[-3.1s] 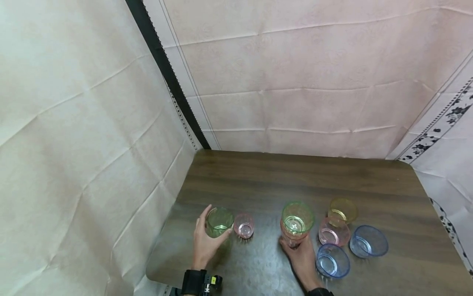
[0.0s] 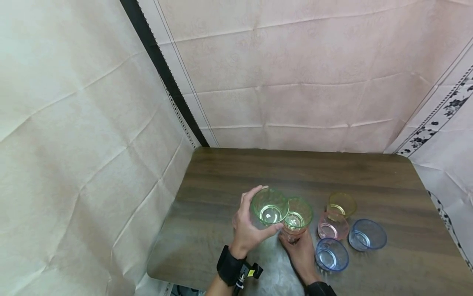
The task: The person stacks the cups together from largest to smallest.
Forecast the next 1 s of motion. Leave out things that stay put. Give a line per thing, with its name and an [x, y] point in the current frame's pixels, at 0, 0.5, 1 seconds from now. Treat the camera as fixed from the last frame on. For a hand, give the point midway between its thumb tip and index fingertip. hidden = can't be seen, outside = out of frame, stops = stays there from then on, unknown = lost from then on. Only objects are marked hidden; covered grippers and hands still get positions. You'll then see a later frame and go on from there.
green glass cup: [269, 208] [282, 208] [296, 209]
left hand: [269, 204] [283, 206] [295, 208]

